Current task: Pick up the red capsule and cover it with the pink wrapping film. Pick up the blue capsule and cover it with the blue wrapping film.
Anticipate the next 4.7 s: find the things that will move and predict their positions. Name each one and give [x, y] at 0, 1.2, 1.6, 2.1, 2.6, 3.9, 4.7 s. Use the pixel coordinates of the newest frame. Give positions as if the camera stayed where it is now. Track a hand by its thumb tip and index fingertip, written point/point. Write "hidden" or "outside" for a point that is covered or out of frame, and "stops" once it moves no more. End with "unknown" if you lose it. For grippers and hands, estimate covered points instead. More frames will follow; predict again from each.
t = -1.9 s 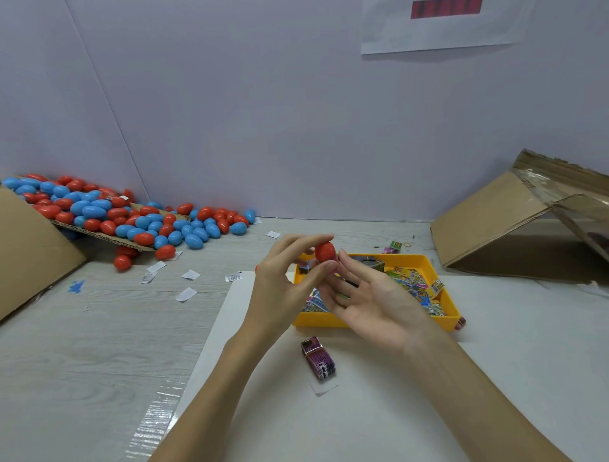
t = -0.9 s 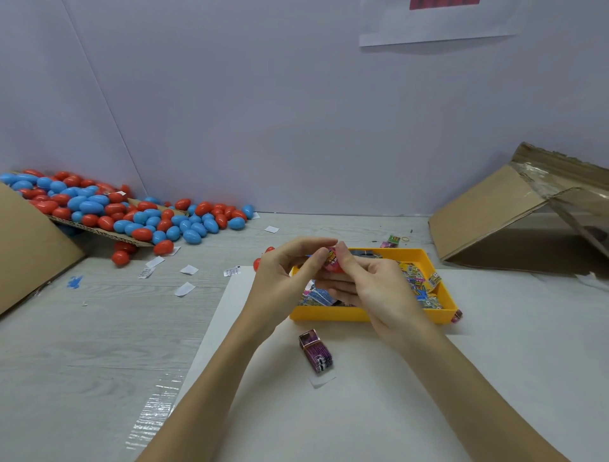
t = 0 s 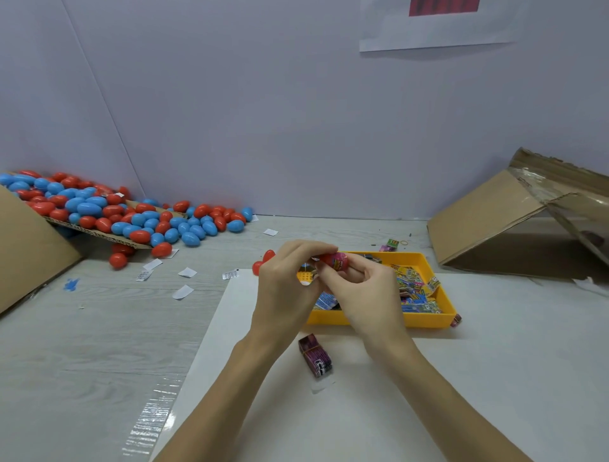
red plastic capsule: [332, 260] [607, 189] hidden hidden hidden hidden hidden
pink wrapping film: [340, 261] [608, 189] hidden hidden hidden hidden hidden
blue plastic capsule: [190, 239] [190, 239] [190, 239] [239, 243] [309, 249] [297, 255] [296, 254]
blue wrapping film: hidden hidden hidden hidden hidden [326, 297] [336, 280]
left hand: [316, 275]/[329, 247] [316, 258]/[315, 255] [259, 250]/[259, 249] [202, 241]/[195, 234] [322, 253]/[319, 239] [282, 239]/[305, 244] [289, 243]/[302, 244]
right hand: [318, 264]/[318, 263] [491, 185]/[478, 176] [359, 251]/[343, 257] [357, 256]/[343, 264] [358, 256]/[345, 263] [329, 296]/[337, 293] [341, 277]/[339, 281]

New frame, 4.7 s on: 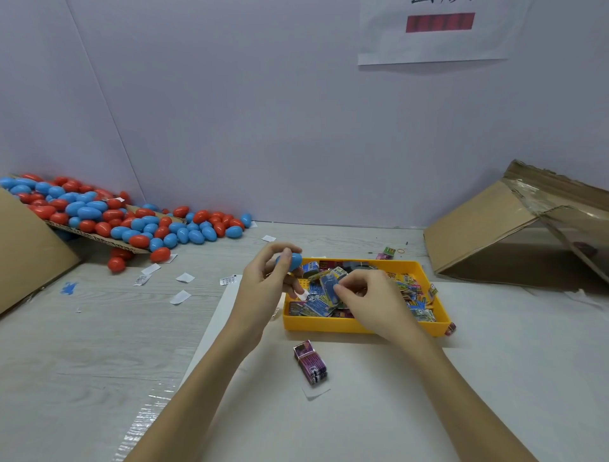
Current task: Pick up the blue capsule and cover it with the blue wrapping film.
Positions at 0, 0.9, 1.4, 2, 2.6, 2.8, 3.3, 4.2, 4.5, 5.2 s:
blue plastic capsule: [292, 261] [304, 285] [296, 282] [300, 289] [316, 274] [312, 271] [323, 278] [321, 270] [322, 267] [328, 264]
blue wrapping film: [332, 287] [347, 289] [332, 278] [330, 293] [334, 278] [331, 278] [334, 280] [333, 266] [327, 264] [335, 274]
left hand: [287, 250]/[299, 251] [334, 285]/[337, 260] [327, 280]/[321, 280] [328, 292]/[325, 280] [326, 269]/[322, 259] [320, 262]/[315, 260] [334, 272]/[332, 268] [327, 267]/[328, 262] [326, 269]/[324, 256] [329, 271]/[335, 243]
right hand: [337, 284]/[335, 288] [346, 281]/[350, 301] [344, 261]/[333, 263] [333, 291]/[333, 291] [342, 263]/[338, 277] [341, 263]/[336, 275] [340, 265]/[335, 271] [338, 264]/[335, 253] [336, 266]/[332, 258] [336, 258]/[316, 265]

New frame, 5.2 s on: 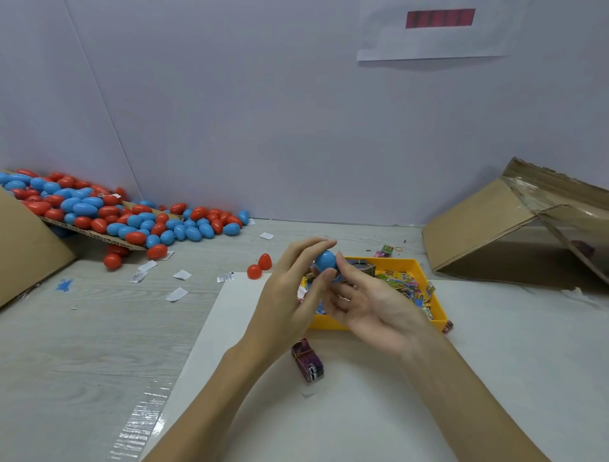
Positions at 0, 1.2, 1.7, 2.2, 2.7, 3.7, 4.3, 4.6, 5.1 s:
blue plastic capsule: [325, 261] [324, 265] [326, 271] [333, 266] [332, 267] [321, 264] [489, 204] [591, 203] hidden
blue wrapping film: [332, 271] [325, 268] [330, 271] [335, 265] [335, 266] [322, 264] [490, 204] [591, 203] hidden
left hand: [326, 268]/[332, 240] [318, 258]/[328, 243] [315, 281]/[327, 251] [319, 278]/[319, 256] [314, 279]/[324, 250] [327, 272]/[320, 251] [309, 265]/[307, 257] [314, 269]/[310, 271] [241, 260]/[232, 257]
right hand: [333, 255]/[314, 262] [333, 263]/[318, 263] [312, 272]/[317, 259] [316, 271]/[331, 249] [316, 273]/[329, 249] [332, 256]/[321, 258] [496, 208]/[466, 191] [518, 194]/[498, 174] [365, 252]/[348, 263]

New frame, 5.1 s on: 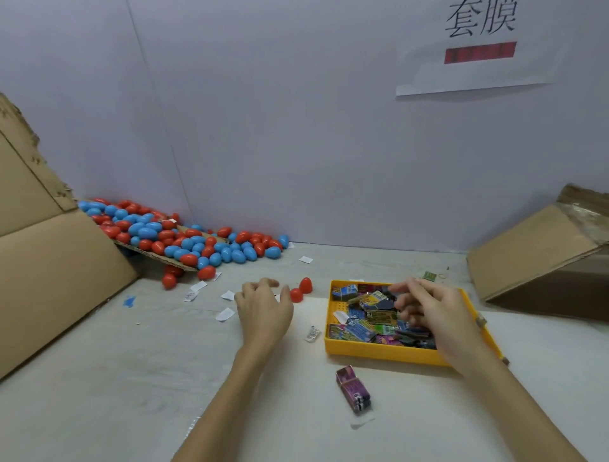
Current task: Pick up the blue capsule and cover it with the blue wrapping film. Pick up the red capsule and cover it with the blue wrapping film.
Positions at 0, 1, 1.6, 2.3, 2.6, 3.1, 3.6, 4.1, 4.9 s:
red plastic capsule: [207, 272] [369, 289] [376, 292] [328, 287] [330, 288] [347, 300] [360, 310] [356, 308] [367, 298]
blue wrapping film: hidden hidden hidden hidden [364, 319] [383, 304] [387, 301] [383, 290] [383, 301]
left hand: [285, 284]/[276, 280] [358, 280]/[365, 275] [375, 284]/[372, 282] [317, 272]/[329, 268] [319, 274]/[332, 270] [335, 286]/[360, 281] [384, 308]/[379, 303] [378, 300]/[377, 299] [371, 302]/[369, 281]
right hand: [410, 280]/[392, 290] [390, 289]/[384, 270] [370, 302]/[381, 285] [354, 318]/[364, 340] [375, 316]/[367, 285] [381, 293]/[387, 302] [401, 272]/[385, 292] [382, 293]/[377, 289] [388, 296]/[389, 291]

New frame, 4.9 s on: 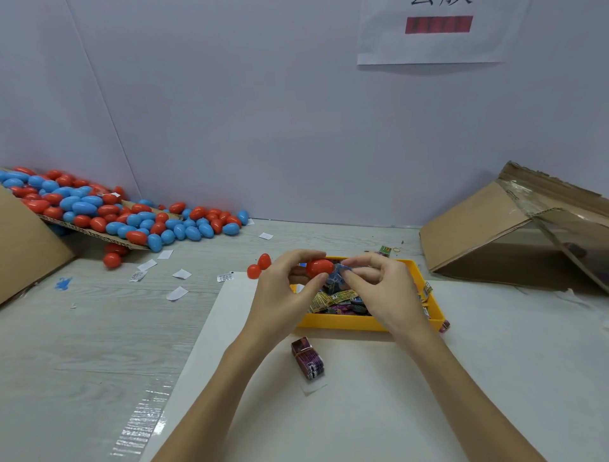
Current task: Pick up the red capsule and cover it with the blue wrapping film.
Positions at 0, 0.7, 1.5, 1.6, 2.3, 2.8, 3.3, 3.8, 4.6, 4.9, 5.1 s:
blue wrapping film: [338, 273] [342, 273] [340, 269] [341, 269] [338, 260] [335, 257] [337, 257] [335, 262] [332, 268] stops
left hand: [327, 274]/[325, 253] [330, 276]/[331, 256] [326, 275]/[329, 254] [327, 276]/[328, 252] [325, 271]/[318, 248] [323, 267]/[320, 249] [321, 268]/[321, 249] [319, 267]/[322, 244] [328, 271]/[324, 230] [328, 271]/[325, 242] [326, 271]/[324, 240]
right hand: [343, 268]/[344, 264] [346, 271]/[349, 274] [338, 275]/[333, 277] [338, 275]/[334, 277] [338, 263]/[345, 248] [340, 258]/[342, 250] [341, 257]/[340, 252] [335, 261]/[333, 258] [333, 259]/[317, 262] stops

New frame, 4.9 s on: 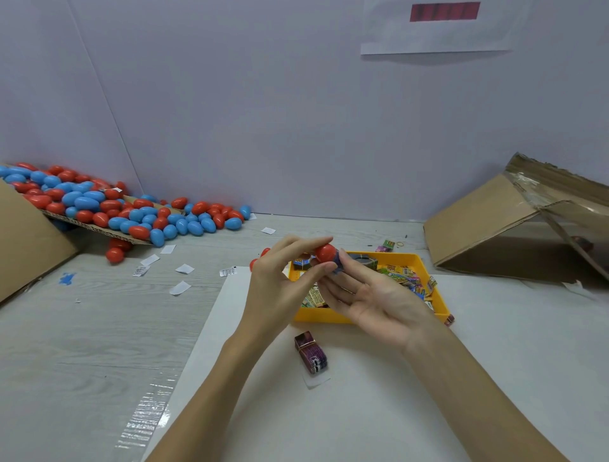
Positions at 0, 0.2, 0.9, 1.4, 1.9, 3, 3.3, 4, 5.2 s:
red plastic capsule: [327, 254] [326, 255] [330, 255] [331, 262] [337, 259] [326, 256] [324, 252] [334, 253] [579, 195]
blue wrapping film: [338, 263] [335, 263] [338, 266] [336, 269] [339, 262] [333, 257] [323, 251] [325, 251] [579, 195]
left hand: [331, 264]/[329, 235] [330, 265]/[327, 234] [332, 261]/[337, 240] [329, 267]/[333, 244] [331, 265]/[338, 243] [332, 258]/[327, 239] [319, 249]/[317, 235] [317, 251]/[317, 240] [314, 257]/[317, 260]
right hand: [336, 252]/[319, 255] [335, 253]/[318, 258] [335, 251]/[317, 257] [333, 253]/[317, 262] [341, 248]/[326, 258] [343, 251]/[327, 249] [336, 252]/[332, 246] [342, 248]/[338, 246] [509, 178]/[494, 163]

